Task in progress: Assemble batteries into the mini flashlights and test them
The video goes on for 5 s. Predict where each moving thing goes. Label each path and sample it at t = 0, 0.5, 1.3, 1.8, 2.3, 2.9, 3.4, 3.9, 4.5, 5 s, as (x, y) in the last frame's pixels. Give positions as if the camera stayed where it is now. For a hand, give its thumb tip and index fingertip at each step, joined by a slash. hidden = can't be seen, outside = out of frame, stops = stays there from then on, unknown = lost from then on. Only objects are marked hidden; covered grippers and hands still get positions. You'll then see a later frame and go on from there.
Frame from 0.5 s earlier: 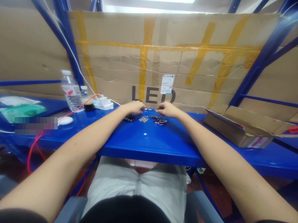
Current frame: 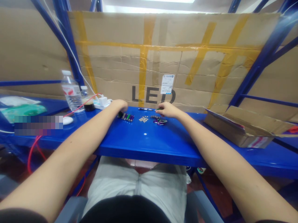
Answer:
green mini flashlight: (158, 110) (157, 110) (155, 106) (154, 108) (156, 105) (156, 109) (159, 109) (159, 118) (161, 121) (161, 121)
right hand: (157, 112)/(159, 114) (155, 111)/(157, 114) (155, 110)/(150, 108) (155, 110)/(150, 109) (154, 109)/(153, 110) (155, 112)/(154, 109) (162, 113)/(162, 114) (161, 122)/(162, 124) (165, 118)/(160, 118) (167, 114)/(161, 114)

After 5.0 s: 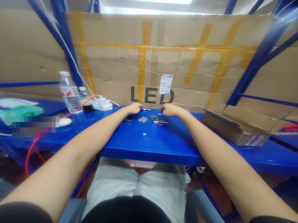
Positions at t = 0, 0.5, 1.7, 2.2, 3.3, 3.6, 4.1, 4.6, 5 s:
pink and silver mini flashlight: (145, 110) (143, 110) (154, 106) (156, 108) stops
left hand: (137, 110)/(144, 108) (138, 111)/(140, 110) (153, 106)/(153, 109) (154, 109)/(152, 113) (143, 114)/(147, 117) (143, 114)/(147, 116) (141, 113)/(144, 115) (123, 113)/(125, 112) (122, 116)/(121, 116)
right hand: (166, 114)/(160, 114) (167, 111)/(162, 111) (154, 107)/(156, 108) (154, 110)/(156, 110) (158, 107)/(159, 107) stops

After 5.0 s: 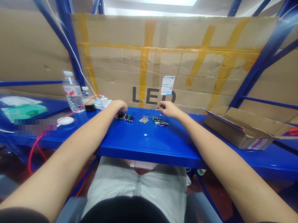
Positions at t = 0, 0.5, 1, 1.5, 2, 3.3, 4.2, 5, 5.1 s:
pink and silver mini flashlight: (159, 108) (158, 110) (158, 109) (156, 106) (156, 103) (157, 109) (161, 118) (162, 123) (162, 123)
left hand: (123, 116)/(122, 116) (129, 110)/(129, 108) (145, 105)/(144, 106) (155, 107)/(153, 105) (155, 103)/(152, 103) (152, 103)/(150, 104) (156, 117)/(158, 117) (122, 112)/(121, 113) (122, 114)/(121, 114)
right hand: (159, 110)/(160, 110) (157, 110)/(159, 111) (154, 109)/(158, 105) (154, 105)/(158, 104) (154, 102)/(159, 102) (156, 109)/(158, 108) (163, 118)/(162, 119) (168, 118)/(170, 120) (167, 118)/(170, 120)

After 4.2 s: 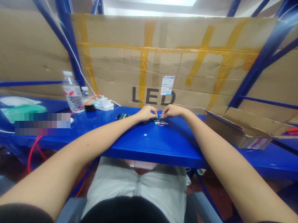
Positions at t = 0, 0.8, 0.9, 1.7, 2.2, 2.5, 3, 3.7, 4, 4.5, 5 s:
purple mini flashlight barrel: (132, 118) (132, 118) (132, 118) (132, 118) (133, 118) (141, 110) (156, 106) (159, 109) (159, 110) (159, 109) (159, 107)
left hand: (156, 117)/(157, 117) (122, 112)/(121, 113) (122, 114)/(121, 114) (124, 114)/(122, 115) (132, 122)/(138, 115) (142, 118)/(144, 111) (152, 106)/(153, 102) (142, 116)/(142, 117) (140, 117)/(141, 117) (146, 108)/(149, 108) (156, 107)/(160, 106)
right hand: (163, 118)/(162, 119) (167, 118)/(170, 120) (167, 118)/(169, 120) (166, 119)/(169, 120) (166, 118)/(169, 120) (165, 114)/(168, 117) (156, 111)/(156, 113) (158, 113)/(157, 113) (158, 113)/(157, 113) (159, 113)/(157, 113) (158, 111)/(155, 111)

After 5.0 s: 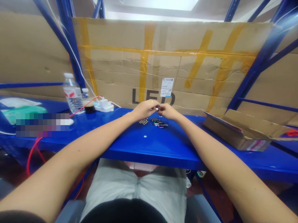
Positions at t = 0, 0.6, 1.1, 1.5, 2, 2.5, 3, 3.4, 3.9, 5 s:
purple mini flashlight barrel: (158, 108) (159, 109) (158, 108) (159, 108) (159, 109) (160, 115) (161, 114) (160, 112) (159, 110) (159, 110)
left hand: (156, 109)/(160, 108) (157, 109)/(161, 109) (157, 110)/(161, 109) (157, 111)/(158, 112) (144, 111)/(148, 113) (144, 117)/(145, 118) (144, 118)/(144, 118) (141, 117)/(142, 118) (157, 111)/(157, 111) (155, 110)/(158, 111)
right hand: (158, 113)/(155, 113) (158, 112)/(155, 112) (157, 112)/(155, 112) (158, 112)/(156, 112) (158, 112)/(156, 112) (162, 119)/(158, 118) (164, 117)/(158, 117) (162, 114)/(157, 114) (156, 113)/(156, 114) (158, 114)/(156, 113)

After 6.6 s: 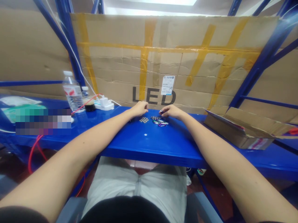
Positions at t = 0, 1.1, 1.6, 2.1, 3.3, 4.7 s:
purple mini flashlight barrel: (162, 112) (156, 105) (149, 104) (149, 100) (153, 106) (155, 105)
small flashlight end cap: hidden hidden (158, 116) (159, 105) stops
left hand: (147, 111)/(147, 111) (158, 107)/(157, 106) (149, 99)/(152, 98) (152, 103)/(152, 101) (154, 107)/(154, 109) (156, 105)/(156, 108)
right hand: (162, 117)/(159, 114) (157, 113)/(154, 109) (157, 115)/(156, 116) (159, 106)/(158, 108) (156, 108)/(157, 110) (156, 106)/(160, 108)

